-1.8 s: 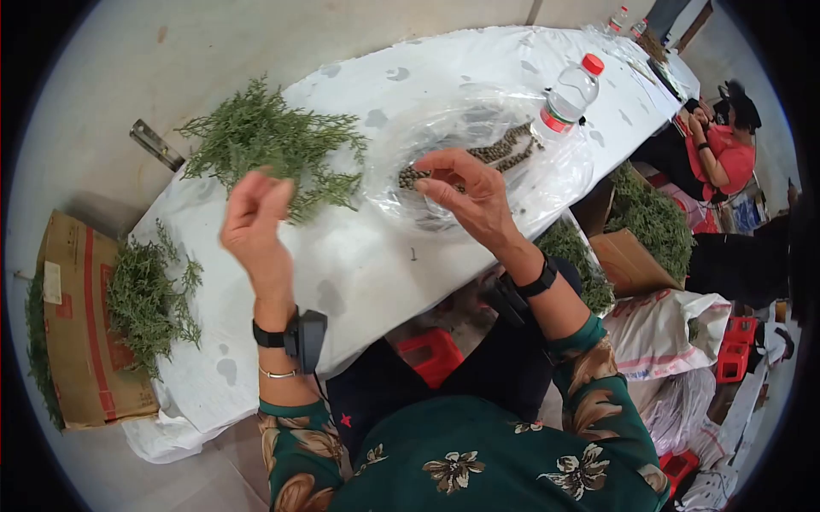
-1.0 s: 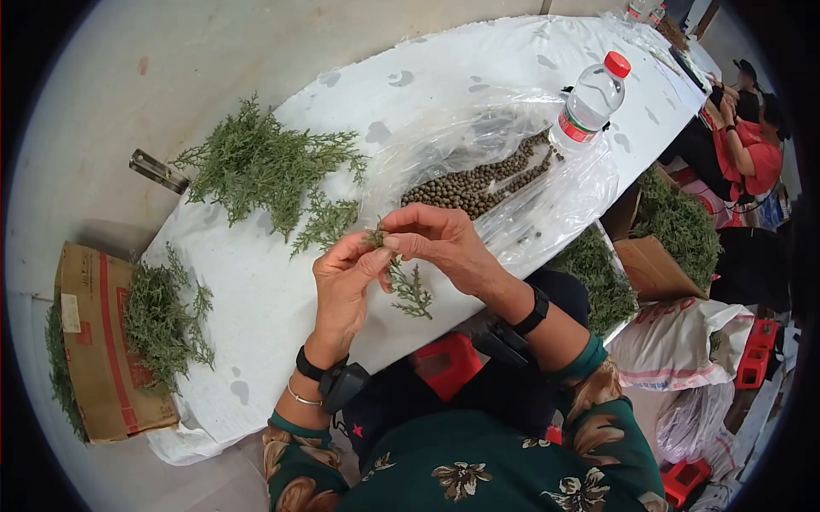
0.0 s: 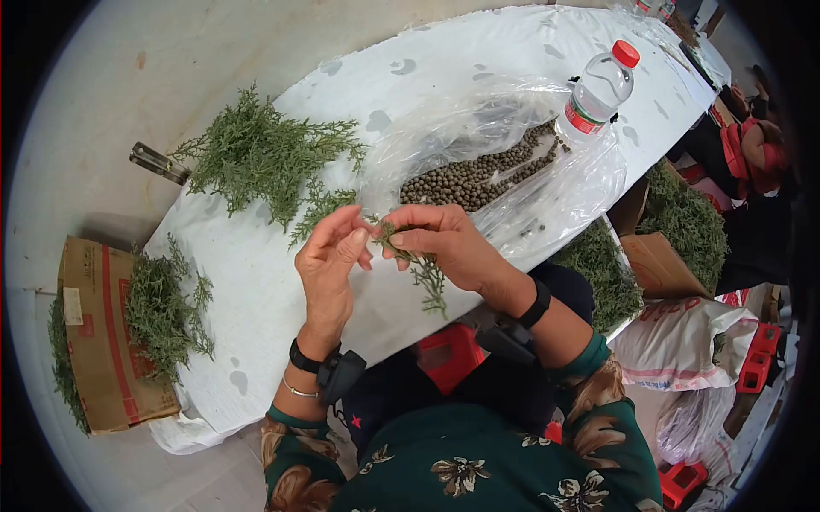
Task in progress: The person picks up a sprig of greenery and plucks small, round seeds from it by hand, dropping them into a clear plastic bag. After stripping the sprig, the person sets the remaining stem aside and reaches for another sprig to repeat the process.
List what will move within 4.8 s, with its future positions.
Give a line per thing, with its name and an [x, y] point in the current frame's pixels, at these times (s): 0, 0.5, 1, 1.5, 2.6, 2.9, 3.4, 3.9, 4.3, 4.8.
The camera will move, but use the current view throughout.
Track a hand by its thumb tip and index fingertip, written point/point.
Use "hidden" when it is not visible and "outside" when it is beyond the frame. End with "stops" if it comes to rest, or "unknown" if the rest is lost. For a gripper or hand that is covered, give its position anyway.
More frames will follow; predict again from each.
green cypress sprig: [422, 266] [403, 272] [424, 275] [432, 254] [449, 285] [471, 287] [520, 256] [534, 247] [515, 246] [487, 247]
left hand: [357, 230]/[364, 217] [366, 237]/[366, 225] [367, 236]/[375, 228] [367, 243]/[377, 234] [399, 249]/[399, 246] [418, 248]/[420, 247] [443, 207]/[446, 195] [456, 195]/[458, 185] [451, 203]/[455, 195] [406, 200]/[415, 187]
right hand: [398, 239]/[384, 228] [388, 238]/[378, 240] [393, 231]/[385, 234] [398, 233]/[397, 226] [416, 249]/[408, 250] [441, 251]/[433, 252] [502, 212]/[496, 209] [517, 187]/[511, 182] [494, 182]/[487, 179] [459, 190]/[453, 190]

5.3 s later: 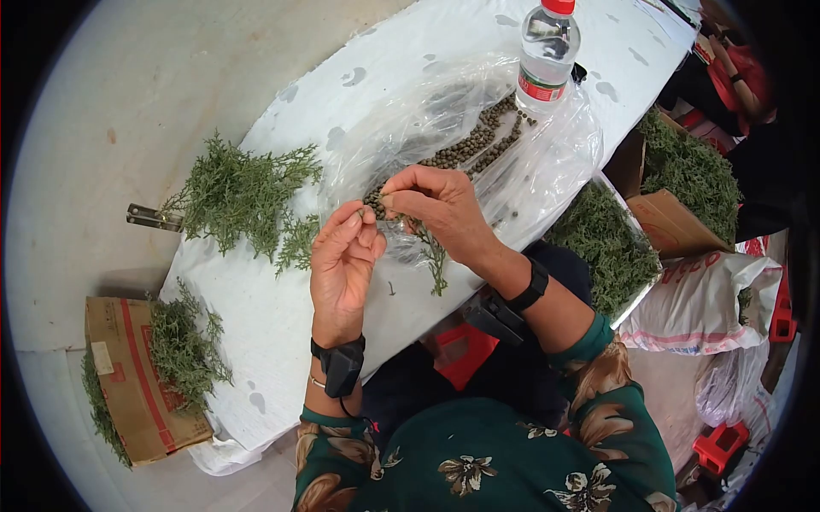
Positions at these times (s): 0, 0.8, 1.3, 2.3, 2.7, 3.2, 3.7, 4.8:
green cypress sprig: [432, 251] [430, 272] [429, 274] stops
right hand: [391, 200]/[386, 201] [384, 217]/[380, 212] [386, 216]/[381, 212] [388, 213]/[385, 211] stops

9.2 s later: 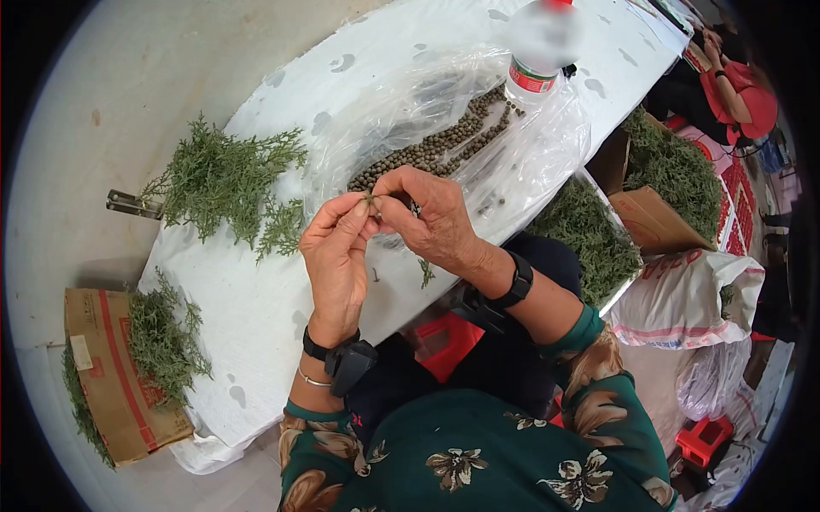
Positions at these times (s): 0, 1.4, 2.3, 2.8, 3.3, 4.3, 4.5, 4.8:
green cypress sprig: [424, 266] [428, 269] [389, 229] [213, 311] hidden hidden hidden hidden
green cypress sprig: [281, 227] [281, 227] [281, 227] [281, 227] [281, 227] [281, 227] [313, 242] [250, 245]
left hand: [356, 207]/[361, 194] [362, 208]/[366, 195] [370, 206]/[376, 188] [195, 322]/[185, 304] [189, 328]/[183, 313] [282, 223]/[263, 210] [297, 230]/[281, 215] [232, 227]/[230, 219]

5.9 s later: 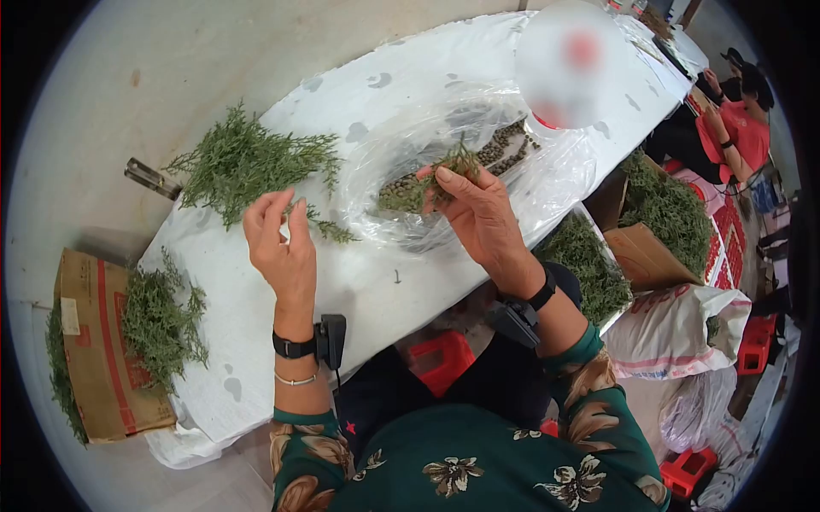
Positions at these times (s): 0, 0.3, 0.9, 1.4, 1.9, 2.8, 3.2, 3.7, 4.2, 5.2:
green cypress sprig: [436, 182] [423, 214] [435, 256] [442, 234] [409, 229] [447, 268] [479, 236] [490, 231] [459, 242] [438, 240]
left hand: [299, 207]/[287, 190] [384, 229]/[391, 217] [407, 241]/[414, 245] [406, 238]/[406, 229] [401, 241]/[399, 229] [419, 248]/[421, 245] [401, 207]/[404, 200] [416, 197]/[421, 188] [390, 205]/[397, 201] [384, 208]/[391, 196]
right hand: [447, 174]/[434, 166] [441, 208]/[429, 198] [425, 221]/[415, 204] [420, 223]/[424, 208] [422, 232]/[416, 219] [436, 256]/[433, 251] [474, 206]/[468, 204] [486, 198]/[480, 195] [439, 205]/[434, 206] [419, 206]/[417, 203]

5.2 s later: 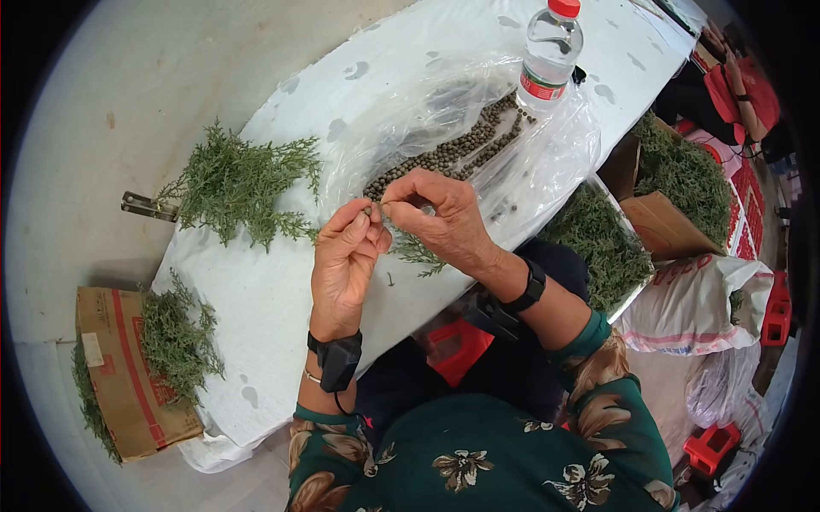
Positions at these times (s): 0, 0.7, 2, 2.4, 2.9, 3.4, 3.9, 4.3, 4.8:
green cypress sprig: [414, 250] [419, 251] [414, 252] [415, 253] [413, 254] [414, 255] [414, 238] [414, 250] [284, 295]
right hand: [394, 210]/[390, 208] [397, 213]/[395, 208] [398, 210]/[400, 211] [396, 214]/[396, 214] [398, 211]/[396, 211] [398, 212]/[397, 214] [398, 215]/[399, 213] [399, 196]/[395, 196] [377, 190]/[367, 179]

